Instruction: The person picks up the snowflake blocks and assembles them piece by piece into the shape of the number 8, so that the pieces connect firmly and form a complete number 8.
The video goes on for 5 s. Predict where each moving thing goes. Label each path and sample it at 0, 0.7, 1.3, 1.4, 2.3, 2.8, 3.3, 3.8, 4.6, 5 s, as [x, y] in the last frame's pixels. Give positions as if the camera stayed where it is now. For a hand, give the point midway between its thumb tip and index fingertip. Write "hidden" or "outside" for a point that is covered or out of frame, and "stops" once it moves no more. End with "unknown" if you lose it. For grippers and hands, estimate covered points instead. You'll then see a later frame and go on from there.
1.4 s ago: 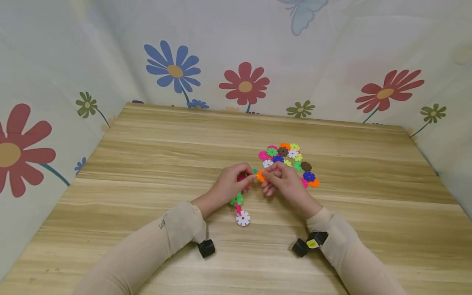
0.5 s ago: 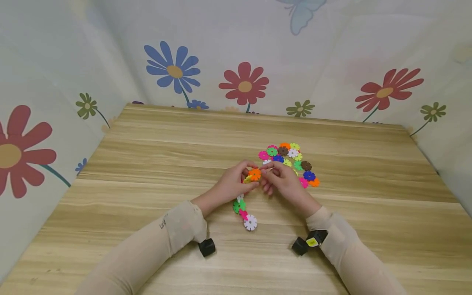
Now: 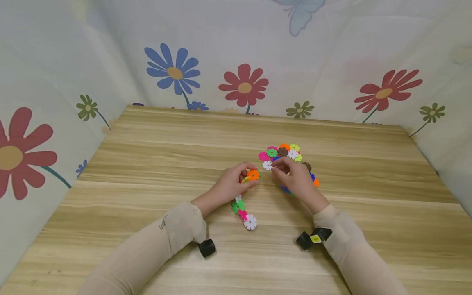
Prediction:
orange snowflake block: [254, 175] [253, 176] [254, 177] [254, 177] [253, 177] [253, 177] [254, 178] [254, 177] [247, 176] [244, 182]
yellow snowflake block: [292, 174] [292, 174] [291, 173] [291, 173] [281, 169] [265, 178] [261, 179] [260, 178] [257, 177] [254, 181]
right hand: [266, 168] [281, 168] [285, 174] [286, 174] [279, 169] [264, 179] [259, 181] [257, 179] [255, 177] [252, 178]

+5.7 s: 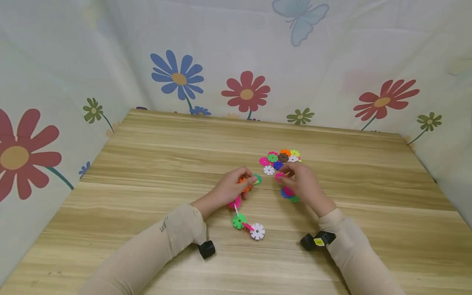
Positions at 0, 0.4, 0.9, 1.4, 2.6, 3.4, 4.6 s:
pink snowflake block: [280, 176] [280, 176] [280, 178] [278, 179] [261, 182] [261, 184] [256, 182]
right hand: [273, 176] [276, 176] [275, 177] [273, 175] [259, 179] [257, 179] [293, 167]

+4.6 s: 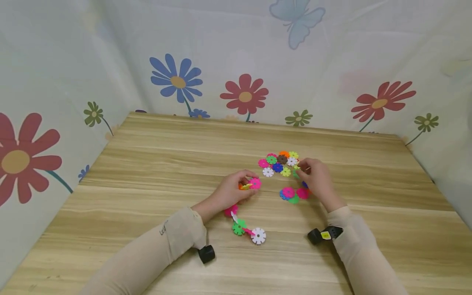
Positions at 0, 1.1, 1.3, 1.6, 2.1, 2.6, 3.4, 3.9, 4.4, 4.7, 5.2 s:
orange snowflake block: [241, 187] [241, 187] [241, 186] [241, 186] [240, 185] [241, 186] [242, 198] [238, 203] stops
pink snowflake block: [255, 184] [255, 184] [255, 184] [254, 184] [253, 181] [254, 183] [253, 182] [246, 186] stops
brown snowflake block: hidden [305, 172] [302, 171] [292, 169] [270, 180] [263, 184] [261, 181] stops
right hand: [291, 168] [299, 170] [296, 171] [288, 170] [268, 181] [260, 184] [257, 181] [254, 185] [266, 180] [273, 184] [277, 193]

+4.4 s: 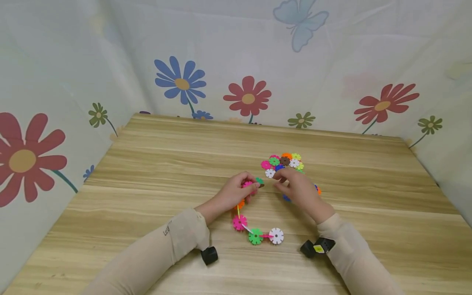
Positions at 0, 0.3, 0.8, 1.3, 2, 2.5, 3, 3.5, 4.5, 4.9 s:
orange snowflake block: [240, 204] [240, 204] [241, 205] [240, 205] [240, 205] [240, 205] [241, 209] [242, 215] [237, 210] [236, 211]
brown snowflake block: [261, 185] [261, 186] [261, 185] [261, 185] [261, 185] [261, 186] [260, 188] [256, 186] [248, 182] [248, 182]
light blue snowflake block: [285, 197] [285, 197] [285, 197] [286, 193] [276, 187] [272, 186] [267, 188] [266, 192] [258, 181] [257, 182]
pink snowflake block: [291, 195] [291, 195] [290, 193] [291, 189] [289, 209] stops
right hand: [269, 182] [276, 185] [280, 195] [280, 191] [271, 182] [267, 181] [263, 182] [261, 185] [271, 177] [284, 174]

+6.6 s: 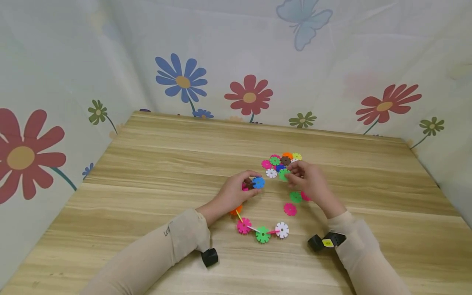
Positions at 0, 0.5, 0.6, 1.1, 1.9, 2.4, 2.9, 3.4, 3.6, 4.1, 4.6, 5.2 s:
multicolored snowflake block chain: [244, 225] [244, 224] [245, 224] [243, 224] [244, 226] [249, 233] stops
orange snowflake block: [236, 211] [236, 210] [236, 211] [236, 210] [236, 210] [236, 218] stops
pink snowflake block: [245, 188] [245, 187] [245, 188] [244, 185] [244, 185] [242, 200] stops
light blue snowflake block: [258, 183] [258, 183] [258, 183] [257, 181] [257, 181] [254, 188] [248, 185] stops
green snowflake block: [284, 175] [270, 183] [268, 185] [266, 182] [265, 181] [261, 184] stops
right hand: [281, 174] [268, 183] [267, 184] [266, 183] [263, 183] [259, 185] [261, 184] [269, 174] stops

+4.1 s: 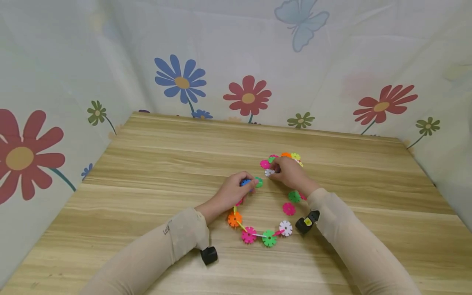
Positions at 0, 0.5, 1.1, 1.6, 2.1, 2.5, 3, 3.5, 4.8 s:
multicolored snowflake block chain: [249, 234] [249, 234] [249, 234] [249, 233] [254, 235] [256, 235] [256, 235] [261, 231] [257, 232]
orange snowflake block: [235, 219] [234, 219] [235, 219] [235, 220] [239, 224] [239, 225] [239, 226] [244, 223] [239, 222]
white snowflake block: [269, 172] [271, 173] [272, 175] [269, 180] [264, 181] [263, 183] [264, 186] [266, 180] [265, 184]
right hand: [265, 172] [266, 171] [268, 173] [265, 179] [261, 180] [259, 183] [259, 187] [260, 182] [283, 208]

